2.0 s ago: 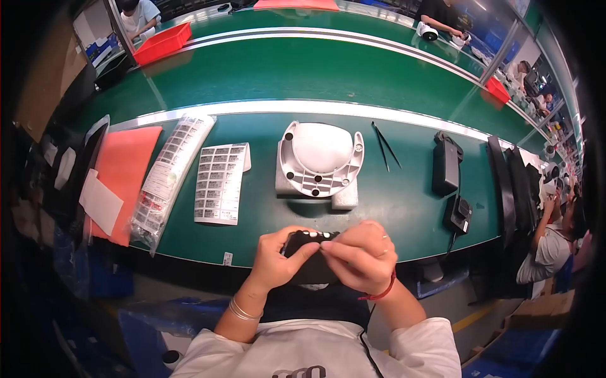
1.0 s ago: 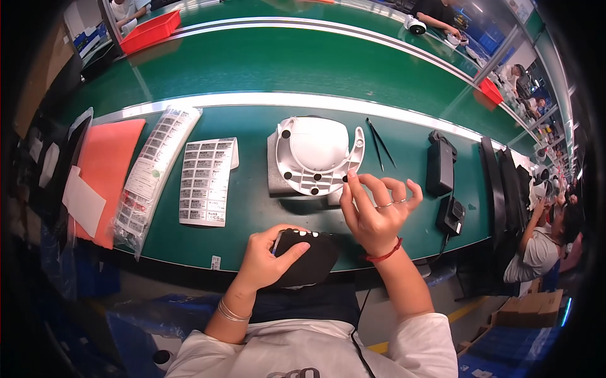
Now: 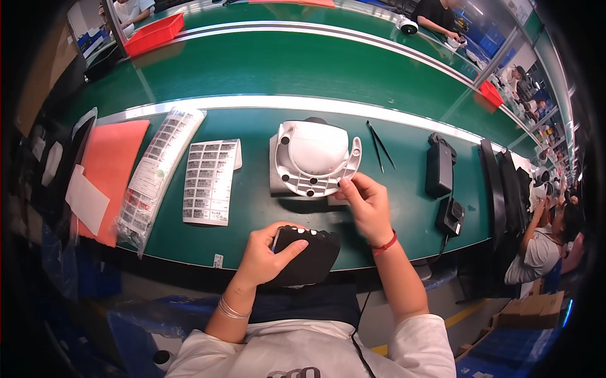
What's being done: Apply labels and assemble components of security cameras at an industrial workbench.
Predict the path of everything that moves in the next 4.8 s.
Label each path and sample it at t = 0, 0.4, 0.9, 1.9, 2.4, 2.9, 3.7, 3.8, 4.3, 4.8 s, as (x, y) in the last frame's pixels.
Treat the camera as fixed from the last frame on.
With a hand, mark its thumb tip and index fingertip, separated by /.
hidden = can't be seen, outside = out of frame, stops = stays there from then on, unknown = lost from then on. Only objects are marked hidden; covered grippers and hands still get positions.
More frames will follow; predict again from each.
white security camera: (316, 156) (312, 157) (305, 152) (305, 152) (305, 152) (305, 152) (305, 152) (305, 152) (311, 144) (310, 143)
small black round pad: hidden hidden hidden (350, 153) (352, 152) (352, 150) (353, 142) (352, 141) (350, 132) hidden
right hand: (342, 182)/(334, 178) (349, 177)/(332, 179) (343, 202)/(351, 189) (356, 158)/(356, 152) (355, 157)/(355, 150) (353, 155)/(356, 150) (355, 148)/(359, 139) (354, 149)/(358, 137) (363, 140)/(352, 125) (352, 131)/(338, 134)

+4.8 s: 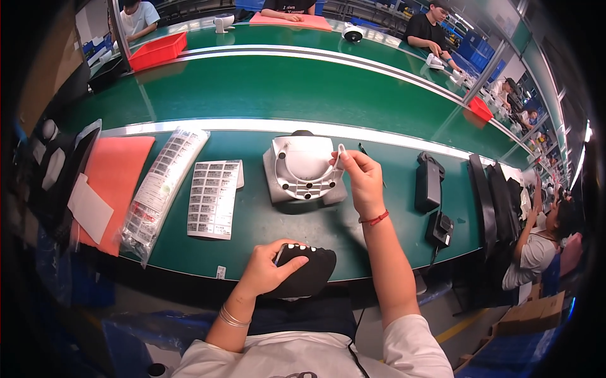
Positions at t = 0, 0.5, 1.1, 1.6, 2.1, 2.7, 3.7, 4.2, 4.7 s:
white security camera: (308, 164) (307, 167) (304, 170) (347, 68) (356, 78) (431, 103) stops
white foam ring holder: (303, 178) (303, 178) (303, 178) (303, 178) (303, 178) (293, 170) (299, 172) stops
left hand: (305, 259)/(303, 248) (302, 258)/(299, 248) (302, 258)/(300, 246) (309, 266)/(307, 254) (291, 278)/(289, 265) (288, 260)/(284, 247) (290, 251)/(284, 240) (293, 249)/(288, 239) (295, 250)/(290, 237)
right hand: (345, 153)/(332, 156) (334, 157)/(329, 159) (323, 172)/(317, 171) (348, 104)/(351, 103) (338, 99)/(342, 100) (297, 181)/(295, 175) (541, 217)/(535, 219) (309, 261)/(310, 235) (304, 258)/(312, 238)

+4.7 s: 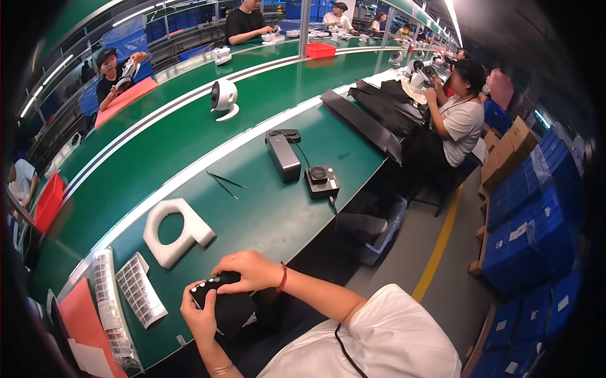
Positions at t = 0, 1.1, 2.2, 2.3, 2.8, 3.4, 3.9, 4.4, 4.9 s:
black adhesive pad sheet: (225, 301) (225, 299) (119, 306) (124, 303) stops
left hand: (213, 289)/(202, 282) (221, 280)/(206, 267) (113, 315)/(107, 302) (128, 313)/(105, 307) (153, 308)/(133, 302) (153, 303)/(131, 295) (174, 304)/(160, 297) (188, 298)/(178, 293) (171, 318)/(158, 307)
right hand: (221, 290)/(217, 272) (234, 277)/(228, 261) (203, 273)/(189, 246) (204, 273)/(187, 246) (206, 268)/(189, 244) (200, 271)/(182, 246) (48, 292)/(34, 271) unknown

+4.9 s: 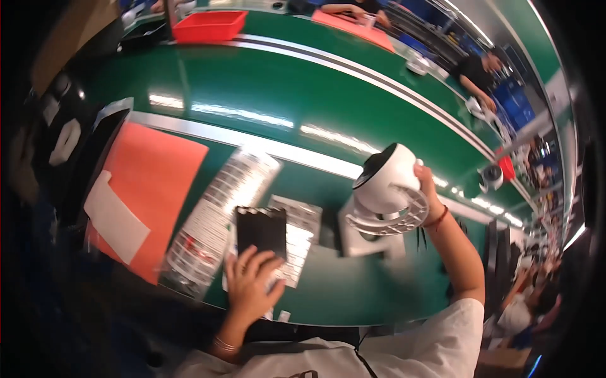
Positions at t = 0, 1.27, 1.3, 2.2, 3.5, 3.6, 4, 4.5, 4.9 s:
white security camera: (388, 187) (392, 228) stops
printed label sheet: (298, 236) (301, 227) (310, 229) (349, 284) (348, 302) (347, 302) (345, 299) (357, 298) (355, 298)
black tweezers: (421, 236) (421, 236) (421, 236) (415, 221) (392, 286) (389, 289) (414, 279) (400, 281) (398, 281)
left hand: (280, 281)/(278, 263) (281, 266)/(277, 247) (280, 267)/(276, 249) (360, 275)/(364, 265) (365, 289)/(377, 278) (366, 287)/(373, 276) (368, 282)/(367, 276) (363, 280)/(364, 268) (369, 289)/(371, 276)
right hand: (411, 159)/(381, 158) (330, 205)/(327, 197) (338, 213)/(336, 205) (418, 231)/(421, 233) (384, 285)/(387, 282) (384, 285)/(386, 283) (398, 281)/(396, 273) (390, 283)/(393, 276) (386, 285)/(389, 281)

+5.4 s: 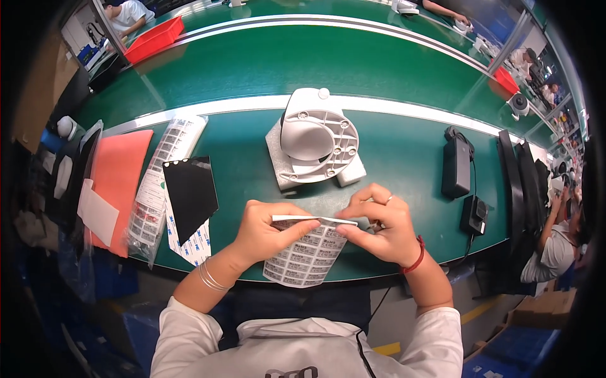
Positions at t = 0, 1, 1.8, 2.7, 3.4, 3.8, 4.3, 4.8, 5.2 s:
printed label sheet: (305, 250) (295, 262) (292, 257) (291, 261) (298, 265) stops
black tweezers: (375, 226) (412, 217) (384, 261) (378, 243) (343, 222) (342, 220) (339, 220) (353, 208) (349, 193)
small printed label: hidden hidden (322, 225) (326, 216) (312, 181) stops
left hand: (314, 224)/(311, 219) (295, 236)/(294, 227) (295, 237)/(292, 227) (292, 242)/(298, 231) (293, 255)/(301, 243) stops
right hand: (341, 230)/(345, 212) (393, 199)/(380, 207) (356, 249)/(357, 234) (355, 240)/(353, 234) (338, 209)/(333, 201) (338, 209)/(332, 198) (336, 209)/(330, 199) (335, 199)/(335, 190) (340, 196)/(341, 183)

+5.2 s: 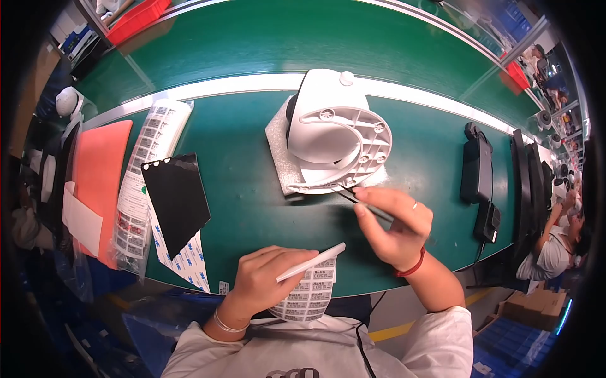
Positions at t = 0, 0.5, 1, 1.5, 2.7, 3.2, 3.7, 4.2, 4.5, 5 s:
white security camera: (335, 131) (335, 131) (335, 131) (335, 131) (335, 131) (324, 129) (318, 131) (322, 131) (307, 167) (307, 167)
black adhesive pad sheet: (176, 201) (176, 201) (176, 201) (191, 187) (192, 289) (210, 259) (217, 246) (212, 255) (228, 262) (199, 284)
printed label sheet: (307, 284) (300, 286) (282, 275) (279, 288) stops
black tweezers: (372, 208) (426, 199) (429, 149) (444, 180) stops
small black round pad: hidden hidden hidden hidden hidden (330, 108) (329, 105) (329, 102) (313, 125) (313, 125)
left hand: (301, 265)/(310, 254) (302, 260)/(308, 249) (281, 228)/(260, 207) (178, 174)/(149, 154) (165, 271)/(144, 263) (183, 250)/(166, 237) (192, 234)/(179, 220) (188, 243)/(173, 230) (209, 256)/(192, 247) (221, 268)/(200, 272)
right hand: (358, 206)/(362, 194) (403, 199)/(404, 187) (426, 160)/(443, 142) (315, 213)/(317, 201) (249, 261)/(241, 275) (343, 118)/(338, 109) (342, 112)/(336, 97) (336, 100)/(336, 95) (252, 235)/(233, 218) (230, 288)/(210, 287)

